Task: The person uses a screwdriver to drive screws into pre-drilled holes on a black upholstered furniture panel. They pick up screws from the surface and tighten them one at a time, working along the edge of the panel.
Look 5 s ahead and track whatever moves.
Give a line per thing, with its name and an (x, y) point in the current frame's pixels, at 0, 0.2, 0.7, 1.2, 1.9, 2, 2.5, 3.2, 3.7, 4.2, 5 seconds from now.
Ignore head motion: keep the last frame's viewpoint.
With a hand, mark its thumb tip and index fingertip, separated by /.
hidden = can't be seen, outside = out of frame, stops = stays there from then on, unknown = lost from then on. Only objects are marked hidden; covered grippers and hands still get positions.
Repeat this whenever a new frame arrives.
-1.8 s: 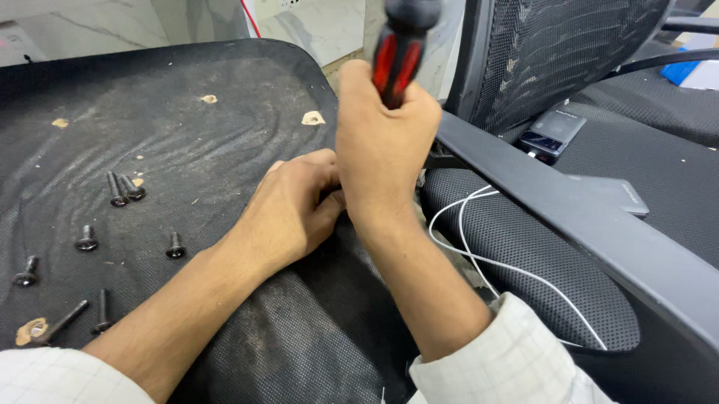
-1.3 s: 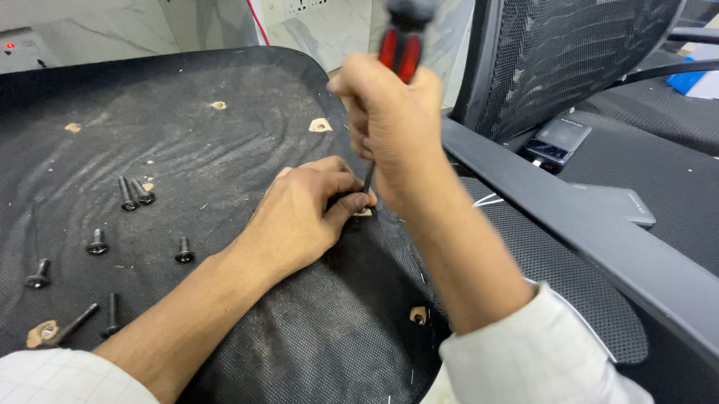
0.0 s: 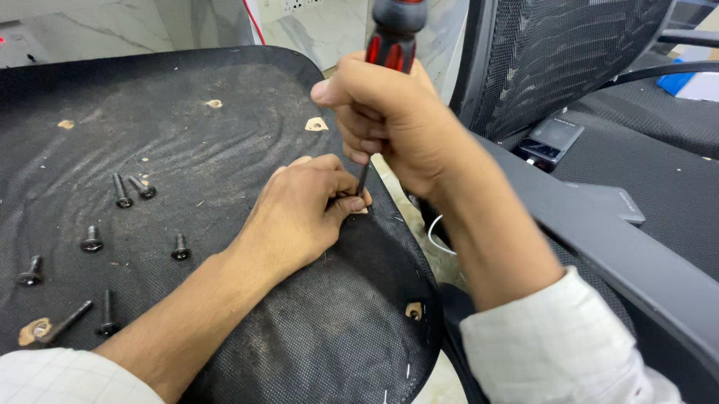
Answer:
red and black screwdriver: (389, 63) (388, 73) (382, 87) (403, 99) (404, 113) (417, 118) (357, 111) (364, 111) (446, 112) (470, 112) (444, 109)
short black screw: (181, 247) (181, 247) (181, 247) (181, 247) (181, 247) (181, 247) (181, 247) (188, 253) (279, 121) (347, 157) (340, 123)
left hand: (362, 204)/(354, 202) (363, 205)/(355, 194) (364, 199)/(360, 187) (347, 207)/(351, 194) (349, 192)/(350, 169) (316, 196)/(317, 177) (174, 293)/(183, 231) (179, 270)/(188, 248) (282, 129)/(289, 132) (343, 161)/(344, 150) (341, 131)/(335, 125)
right hand: (321, 85)/(366, 109) (340, 78)/(343, 106) (312, 100)/(355, 137) (360, 96)/(364, 140) (362, 138)/(379, 112) (375, 127)/(389, 104) (327, 139)/(333, 151) (333, 136)/(341, 150) (400, 120)/(416, 125) (428, 113)/(438, 109) (400, 116)/(415, 116)

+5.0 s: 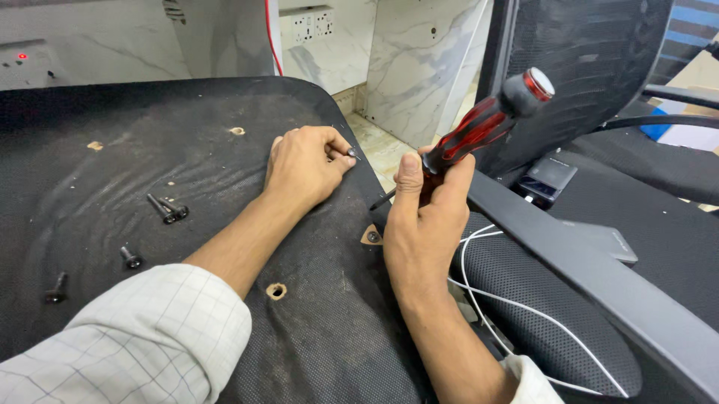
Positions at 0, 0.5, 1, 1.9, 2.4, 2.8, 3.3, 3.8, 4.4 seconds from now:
red and black screwdriver: (449, 150) (447, 154) (414, 86) (384, 69) (376, 66) (379, 65) (375, 63) (375, 62) (360, 57)
short black screw: (349, 153) (335, 147) (336, 151) (324, 141) hidden hidden hidden hidden hidden
left hand: (350, 160)/(345, 154) (336, 156)/(331, 149) (336, 161)/(328, 154) (326, 152)/(325, 152) (323, 153)/(324, 151) (333, 155)/(325, 154) (332, 154)/(328, 149) (336, 148)/(332, 143) (333, 147)/(330, 143)
right hand: (410, 154)/(423, 154) (406, 159)/(423, 158) (376, 97)/(391, 93) (351, 78)/(368, 83) (343, 80)/(362, 91) (350, 76)/(367, 81) (350, 84)/(371, 67) (349, 86)/(373, 58) (343, 94)/(348, 108)

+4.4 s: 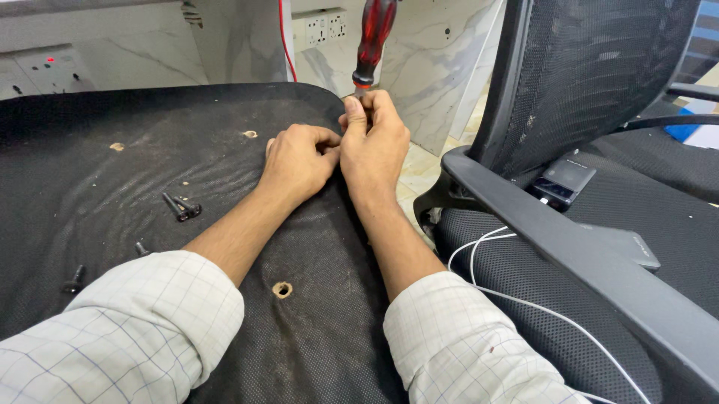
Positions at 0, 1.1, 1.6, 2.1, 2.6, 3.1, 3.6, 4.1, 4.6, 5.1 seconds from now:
red and black screwdriver: (367, 61) (350, 61) (366, 61) (364, 60) (360, 51) (346, 49) (368, 49) (357, 31) (354, 54) (421, 50)
right hand: (351, 97)/(356, 111) (344, 106)/(343, 108) (351, 104)/(346, 108) (348, 102)/(351, 111) (320, 45)/(339, 69) (313, 42)/(323, 65) (348, 32)/(342, 64) (315, 38)/(336, 61) (310, 26)/(324, 45) (393, 31)/(382, 58)

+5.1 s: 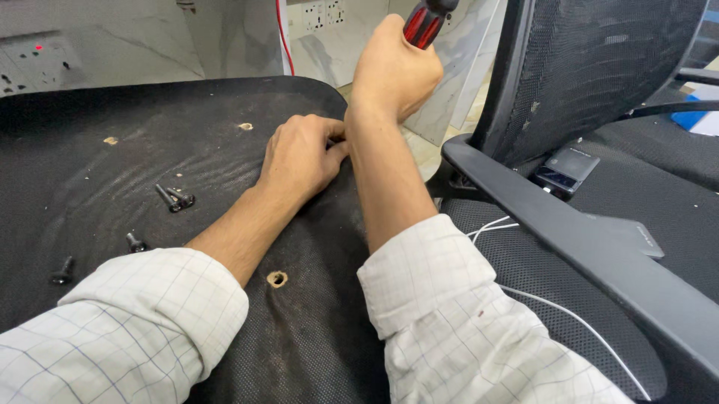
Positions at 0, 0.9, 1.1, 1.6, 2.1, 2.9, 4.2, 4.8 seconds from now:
red and black screwdriver: (418, 36) (360, 24) (368, 19) (355, 42) (373, 46) (344, 28) (352, 55) (356, 55)
left hand: (348, 143)/(347, 133) (344, 143)/(335, 131) (341, 141)/(335, 134) (336, 139)/(333, 130) (334, 143)/(328, 133) (328, 138)/(331, 132) (332, 136)/(334, 130) (336, 135)/(336, 128)
right hand: (388, 15)/(377, 44) (326, 4)/(333, 42) (332, 3)/(337, 37) (329, 30)/(341, 33) (353, 13)/(348, 45) (334, 30)/(347, 9) (339, 85)/(351, 50) (336, 97)/(339, 98)

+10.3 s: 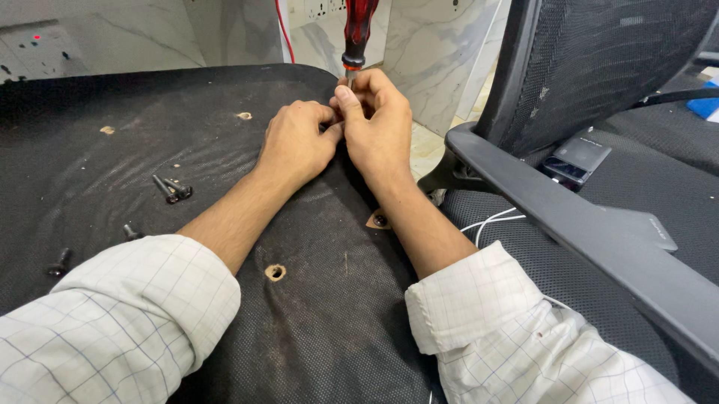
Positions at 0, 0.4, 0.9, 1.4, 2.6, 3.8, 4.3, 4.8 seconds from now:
right hand: (344, 88)/(347, 92) (342, 91)/(354, 95) (341, 91)/(356, 97) (340, 93)/(352, 101) (340, 93)/(340, 92) (340, 94)/(340, 99) (341, 96)/(332, 88) (343, 94)/(348, 100)

